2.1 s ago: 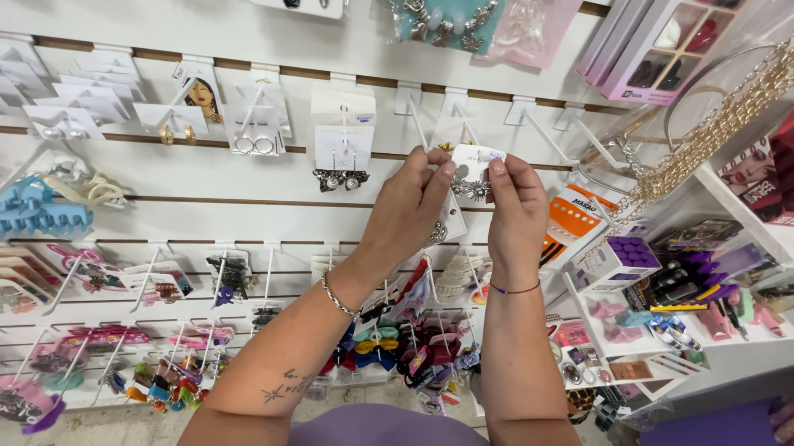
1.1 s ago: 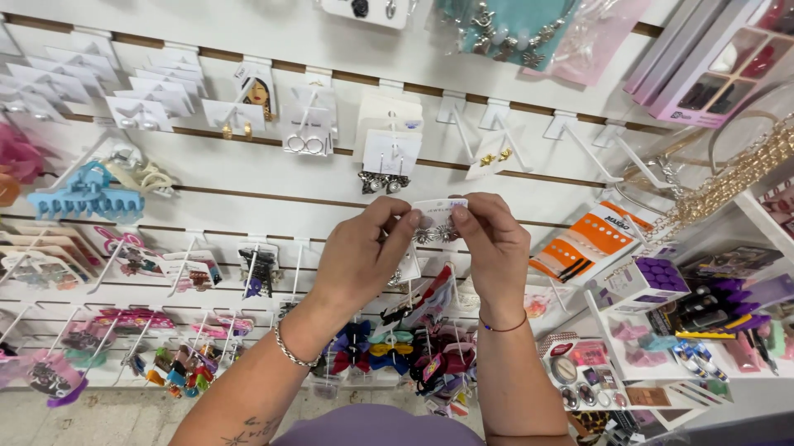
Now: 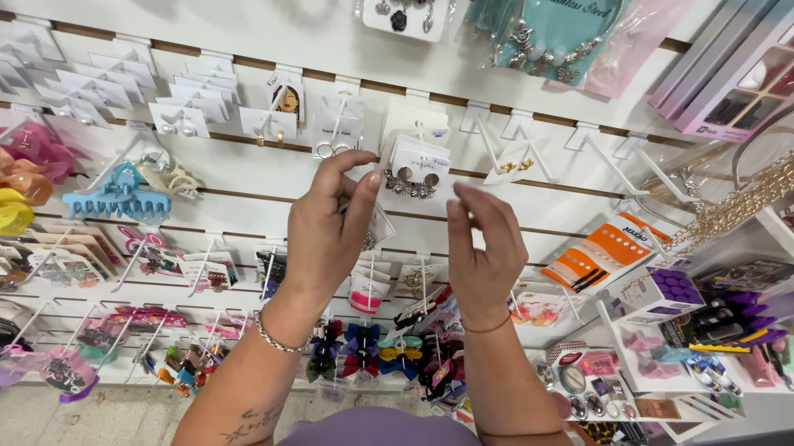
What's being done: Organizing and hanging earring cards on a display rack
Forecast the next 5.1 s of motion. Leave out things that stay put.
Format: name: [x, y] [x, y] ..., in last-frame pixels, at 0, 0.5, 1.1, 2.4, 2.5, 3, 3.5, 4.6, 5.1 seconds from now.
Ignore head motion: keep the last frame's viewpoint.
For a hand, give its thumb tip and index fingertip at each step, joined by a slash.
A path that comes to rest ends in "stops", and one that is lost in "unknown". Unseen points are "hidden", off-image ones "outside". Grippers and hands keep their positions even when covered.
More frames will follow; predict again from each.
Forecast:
white card with round silver earrings: [377, 228] [417, 199] [421, 180] [416, 176] [416, 175] [414, 176] stops
left hand: [374, 179]/[370, 161] [394, 175]/[404, 167] [408, 140]/[405, 136] [383, 156]/[394, 115] [376, 164]/[388, 124] [369, 180]/[374, 136] [371, 184]/[376, 141] [380, 172]/[386, 132] [372, 192]/[376, 148]
right hand: [456, 201]/[460, 186] [442, 199]/[444, 190] [447, 178]/[454, 162] [457, 167]/[448, 137] [459, 172]/[451, 146] [471, 187]/[470, 174] [474, 186]/[473, 171] [458, 171]/[452, 151] [475, 192]/[471, 184]

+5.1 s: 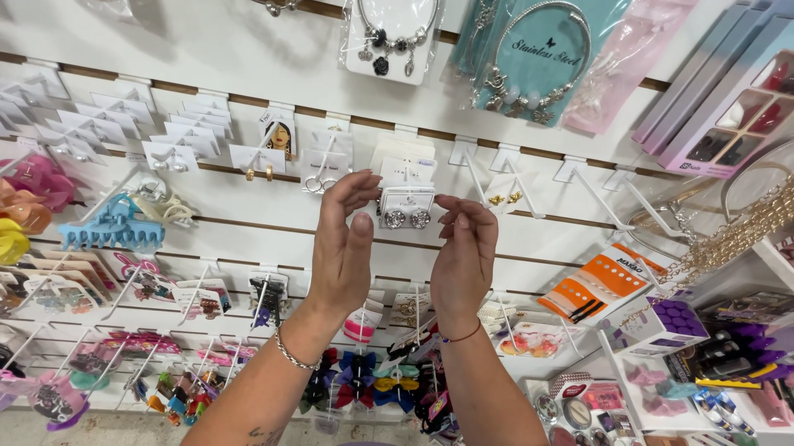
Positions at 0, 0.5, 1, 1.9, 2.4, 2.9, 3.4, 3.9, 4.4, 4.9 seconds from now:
left hand: [361, 219]/[367, 177] [365, 206]/[371, 168] [362, 218]/[367, 178] [364, 214]/[371, 174] [366, 211]/[367, 176] [367, 207]/[370, 173] [373, 214]/[364, 179] [388, 230]/[381, 199] [493, 270]/[505, 244] [500, 251]/[507, 216]
right hand: [465, 219]/[460, 211] [457, 209]/[453, 195] [453, 210]/[451, 192] [449, 210]/[445, 191] [444, 222]/[456, 213] [438, 213]/[444, 200] [445, 205]/[451, 193] [436, 215]/[440, 205] [515, 192]/[519, 178] [526, 190]/[526, 178]

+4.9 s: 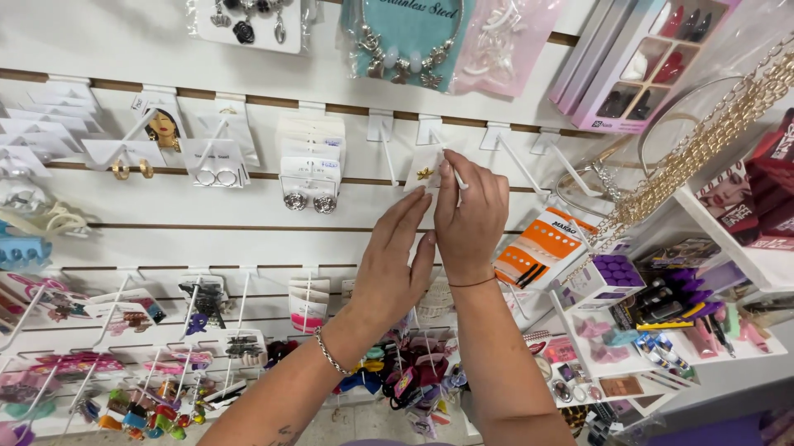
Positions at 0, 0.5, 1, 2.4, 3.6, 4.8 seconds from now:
white card with gold star earrings: [427, 171] [445, 167] [451, 171] hidden hidden hidden
left hand: [426, 233]/[427, 195] [414, 225]/[421, 187] [421, 267]/[431, 237] unknown
right hand: [447, 164]/[446, 152] [465, 161]/[466, 147] [469, 236]/[490, 215] unknown

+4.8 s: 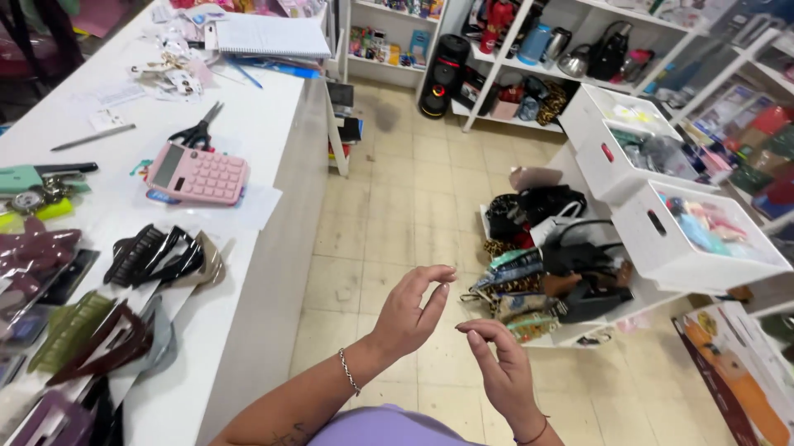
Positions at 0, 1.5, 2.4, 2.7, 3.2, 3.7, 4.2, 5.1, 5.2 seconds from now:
white card with large gold drop earrings: hidden [167, 21] [167, 21] [192, 36] [199, 50] [190, 40] [203, 50] [209, 81] [209, 80]
left hand: [445, 289]/[453, 271] [233, 63]/[226, 61] [166, 59]/[157, 55] [182, 69]/[176, 62] [189, 83]/[182, 77] [178, 79]/[173, 72] [192, 89]/[188, 82] [159, 102]/[148, 106] [145, 108]/[128, 107]
right hand: [473, 335]/[461, 330] [250, 70]/[241, 72] [246, 92]/[234, 94] [218, 67]/[208, 71] [186, 70]/[176, 66] [177, 63]/[170, 64] [203, 78]/[195, 82] [213, 91]/[201, 91] [212, 90]/[201, 91]

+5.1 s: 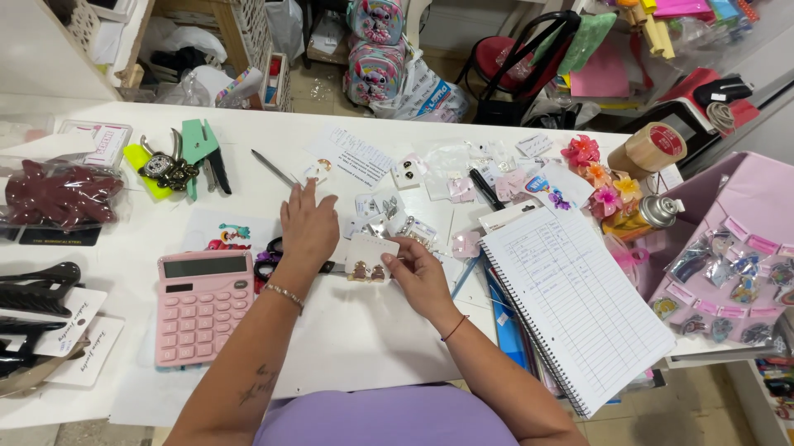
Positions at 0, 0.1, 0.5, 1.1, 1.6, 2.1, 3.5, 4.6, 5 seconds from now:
white card with large gold drop earrings: [370, 259] [371, 258] [384, 250] [412, 268] [405, 296] outside hidden outside outside
small white card with gold earrings: [316, 172] [319, 170] [319, 178] [354, 225] [363, 304] [324, 395] hidden hidden hidden
left hand: [331, 212]/[334, 201] [330, 199]/[333, 183] [323, 192]/[327, 182] [343, 215]/[351, 203] [346, 287]/[359, 271] outside outside outside outside
right hand: [388, 259]/[389, 243] [389, 258]/[390, 243] [403, 253]/[406, 237] [431, 266]/[434, 248] [422, 281]/[421, 262] outside outside outside outside

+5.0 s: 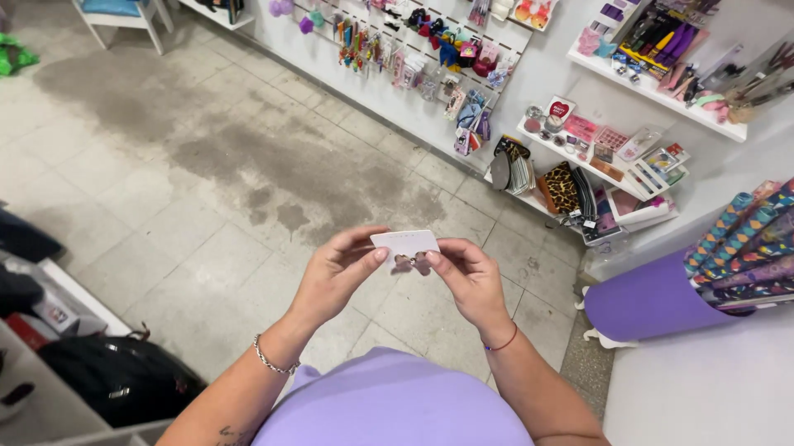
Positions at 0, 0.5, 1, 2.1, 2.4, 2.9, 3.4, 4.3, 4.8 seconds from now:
white card with large gold drop earrings: [407, 249] [413, 91] outside outside outside outside stops
left hand: [393, 254]/[393, 229] [403, 81]/[402, 76] outside outside outside outside outside outside outside
right hand: [427, 256]/[427, 243] [438, 65]/[435, 60] outside outside outside outside outside outside outside

